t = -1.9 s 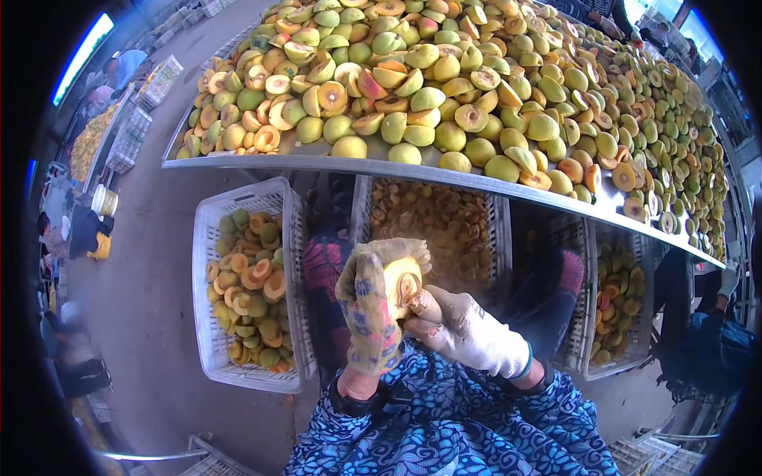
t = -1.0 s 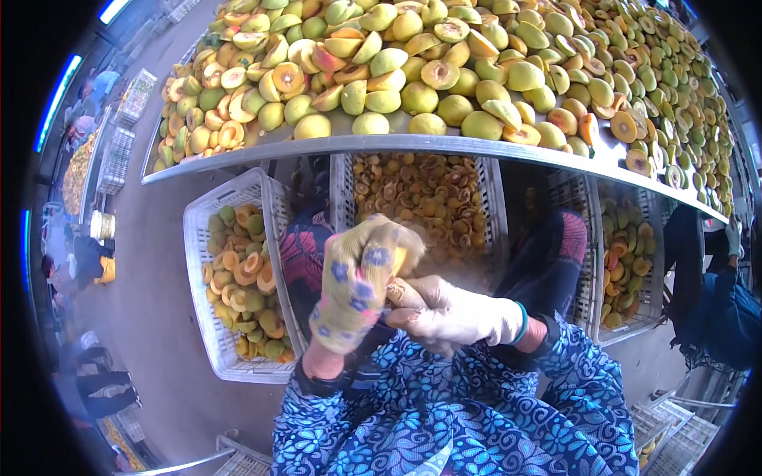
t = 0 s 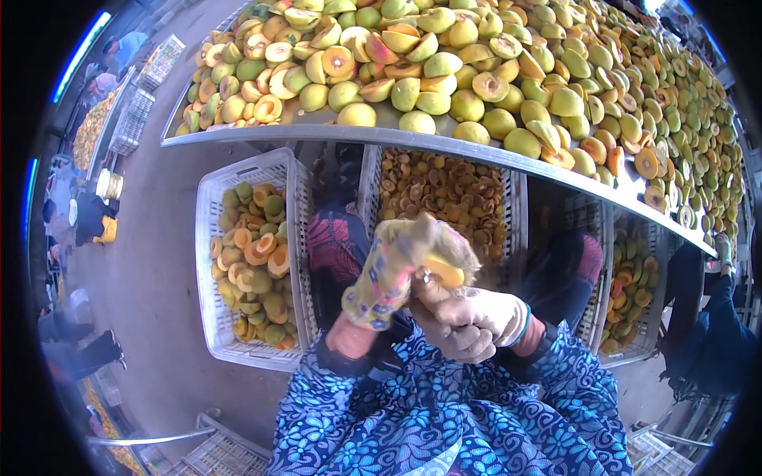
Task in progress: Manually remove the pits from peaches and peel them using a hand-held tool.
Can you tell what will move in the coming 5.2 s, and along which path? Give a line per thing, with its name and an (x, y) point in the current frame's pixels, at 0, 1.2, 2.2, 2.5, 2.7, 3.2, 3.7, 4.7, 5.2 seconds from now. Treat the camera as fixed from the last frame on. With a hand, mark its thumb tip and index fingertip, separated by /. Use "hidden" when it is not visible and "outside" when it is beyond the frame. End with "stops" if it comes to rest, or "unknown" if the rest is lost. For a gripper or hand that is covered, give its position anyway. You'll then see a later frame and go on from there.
metal loop pitting tool with wooden handle: (429, 288) (434, 275) (422, 293) (421, 287) (414, 272) (412, 276) (437, 253) (450, 283) (437, 277)
yellow-green peach half: (405, 94) (390, 91) (404, 279) (409, 270) (403, 256) (410, 253) (436, 226) (454, 260) (434, 250)
left hand: (446, 227)/(465, 260) (403, 100)/(395, 80) (368, 264)/(404, 236) (380, 234)/(417, 241) (380, 235)/(409, 232) (389, 229)/(415, 232) (422, 177)/(460, 194) (477, 220)/(472, 251) (419, 191)/(461, 233)
right hand: (434, 310)/(445, 327) (438, 296)/(448, 282) (408, 328)/(407, 312) (414, 315)/(410, 292) (408, 294)/(403, 276) (406, 308)/(395, 296) (433, 278)/(431, 299) (446, 308)/(455, 323) (446, 300)/(454, 325)

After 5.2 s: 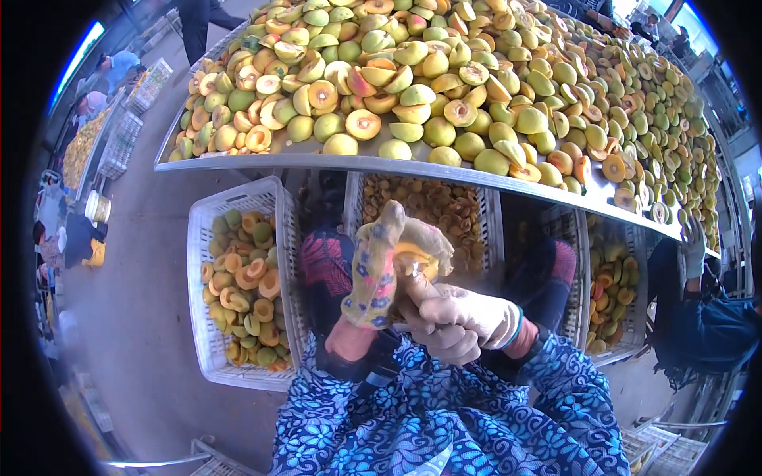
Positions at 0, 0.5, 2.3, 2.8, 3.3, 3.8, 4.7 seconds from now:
metal loop pitting tool with wooden handle: (417, 282) (433, 295) (433, 291) (411, 294) (453, 270) (441, 280) (413, 302)
yellow-green peach half: (413, 259) (238, 279) hidden hidden hidden hidden hidden
orange-fleshed peach half: (363, 124) (363, 124) (431, 272) (502, 263) (462, 247) (445, 258) (414, 277)
left hand: (397, 207)/(436, 244) (224, 257)/(241, 254) (406, 238)/(433, 245) (522, 268)/(505, 230) (479, 254)/(473, 229) (472, 265)/(469, 245) (388, 240)/(412, 252)
right hand: (426, 301)/(436, 325) (426, 311)/(434, 302) (429, 311)/(431, 289) (421, 315)/(402, 301) (448, 293)/(430, 296) (406, 334)/(399, 344) (419, 330)/(435, 343)

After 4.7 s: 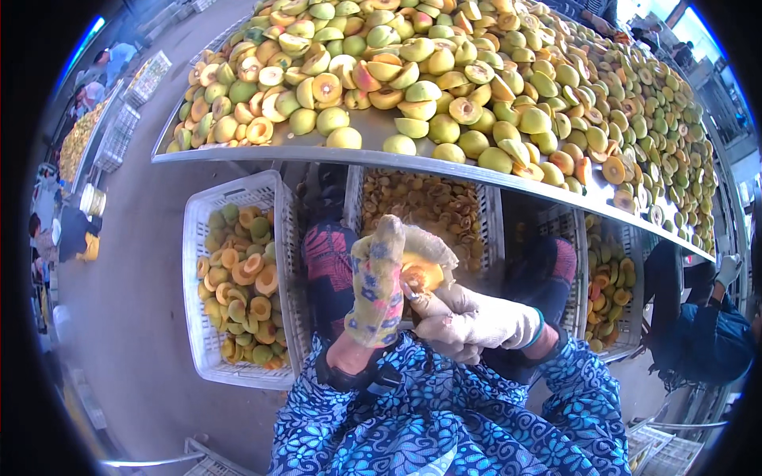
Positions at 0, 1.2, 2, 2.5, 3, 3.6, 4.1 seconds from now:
metal loop pitting tool with wooden handle: (420, 297) (405, 311) (419, 296) (427, 300) (432, 305) (445, 297) (445, 299)
yellow peach half with red blush: (332, 120) hidden (404, 274) (426, 278) (440, 283) (455, 279) hidden
left hand: (395, 235)/(417, 248) (343, 127)/(327, 107) (363, 246)/(399, 234) (395, 256)/(426, 242) (424, 256)/(442, 257) (457, 242)/(470, 270) (240, 284)/(247, 264)
right hand: (428, 325)/(442, 339) (413, 331)/(426, 318) (407, 328)/(423, 309) (416, 323)/(427, 301) (423, 329)/(418, 315) (467, 320)/(465, 342) (445, 308)/(445, 291)

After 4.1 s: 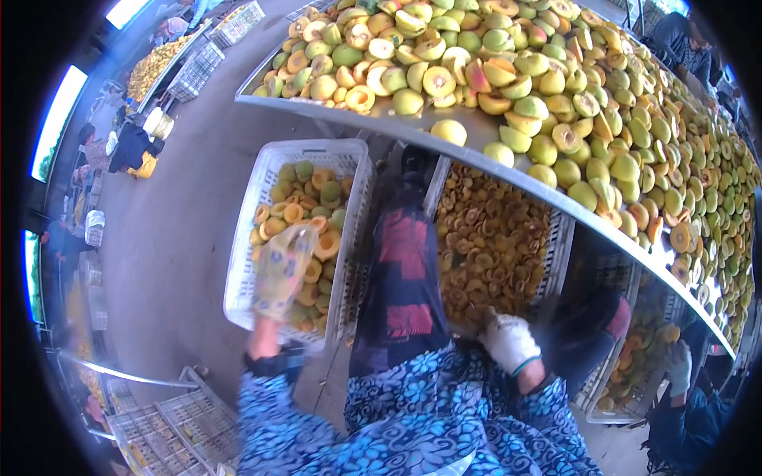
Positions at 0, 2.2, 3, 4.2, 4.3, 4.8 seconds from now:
metal loop pitting tool with wooden handle: (491, 315) (530, 258) (534, 297) (493, 312) (497, 308) (485, 298)
yellow-green peach half: (514, 139) (517, 284) (523, 274) (516, 294) (515, 295) hidden
left hand: (299, 246)/(313, 228) (525, 262)/(529, 262) (507, 239)/(529, 245) (523, 281)/(513, 296) (526, 273)/(515, 299) (485, 234)/(504, 249)
right hand: (488, 323)/(493, 307) (519, 275)/(514, 255) (517, 317)/(529, 311) (496, 334)/(486, 347) (504, 335)/(497, 351) (480, 317)/(486, 334)

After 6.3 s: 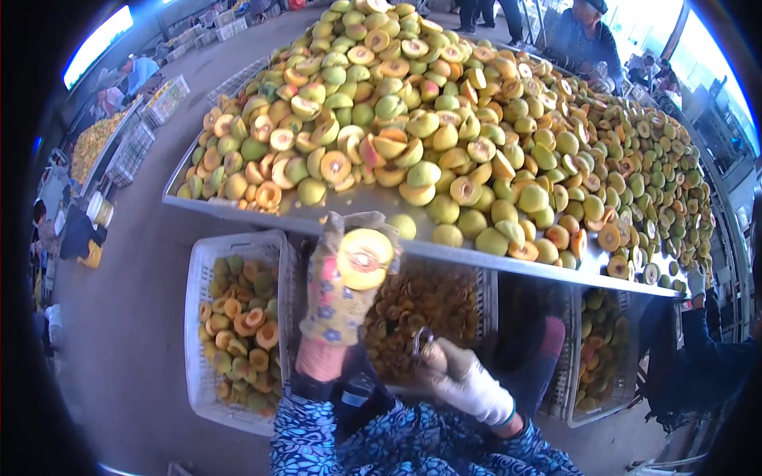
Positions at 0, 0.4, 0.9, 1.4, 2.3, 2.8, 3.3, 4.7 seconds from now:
metal loop pitting tool with wooden handle: (427, 349) (428, 333) (437, 318) (417, 343) (426, 348) (414, 340) (419, 350) (424, 314)
yellow peach half: (364, 257) (386, 323) (393, 330) (400, 336) (439, 331) (412, 329) hidden hidden
left hand: (321, 217)/(371, 212) (342, 291)/(386, 277) (412, 317)/(427, 310) (368, 305)/(400, 299) (436, 310)/(443, 316) (416, 295)/(434, 312) (250, 324)/(256, 303) (387, 331)/(410, 314)
right hand: (422, 369)/(425, 365) (412, 358)/(418, 346) (427, 347)/(422, 336) (407, 366)/(413, 352) (419, 372)/(412, 378) (422, 368)/(428, 386) (427, 363)/(437, 357) (407, 346)/(391, 313)

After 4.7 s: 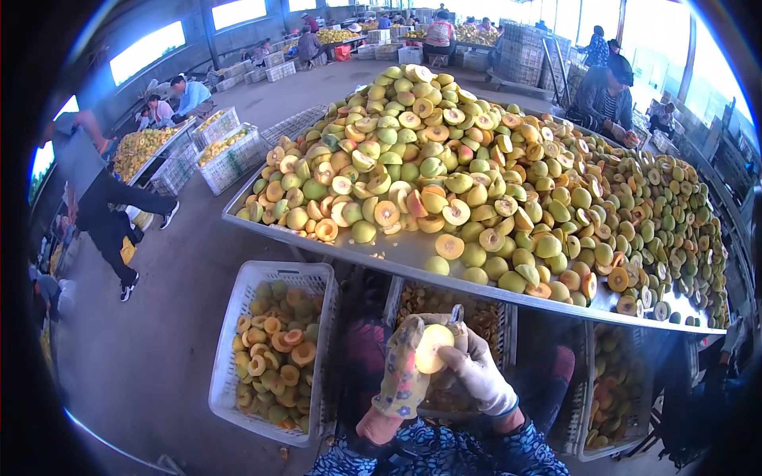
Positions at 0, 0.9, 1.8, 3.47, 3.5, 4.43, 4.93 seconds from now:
metal loop pitting tool with wooden handle: (457, 324) (482, 360) (452, 360) (439, 358) (441, 355) (422, 347) (422, 355)
yellow-green peach half: (433, 347) (469, 345) (431, 345) (431, 341) (433, 338) (413, 332) (415, 339)
left hand: (429, 328)/(446, 323) (448, 321)/(466, 316) (385, 320)/(431, 312) (421, 333)/(429, 326) (423, 328)/(431, 320) (404, 308)/(418, 316) (407, 315)/(419, 322)
right hand: (442, 346)/(431, 323) (467, 377)/(471, 373) (441, 380)/(453, 372) (433, 372)/(436, 392) (437, 368)/(437, 386) (413, 360)/(412, 354) (414, 365)/(416, 358)

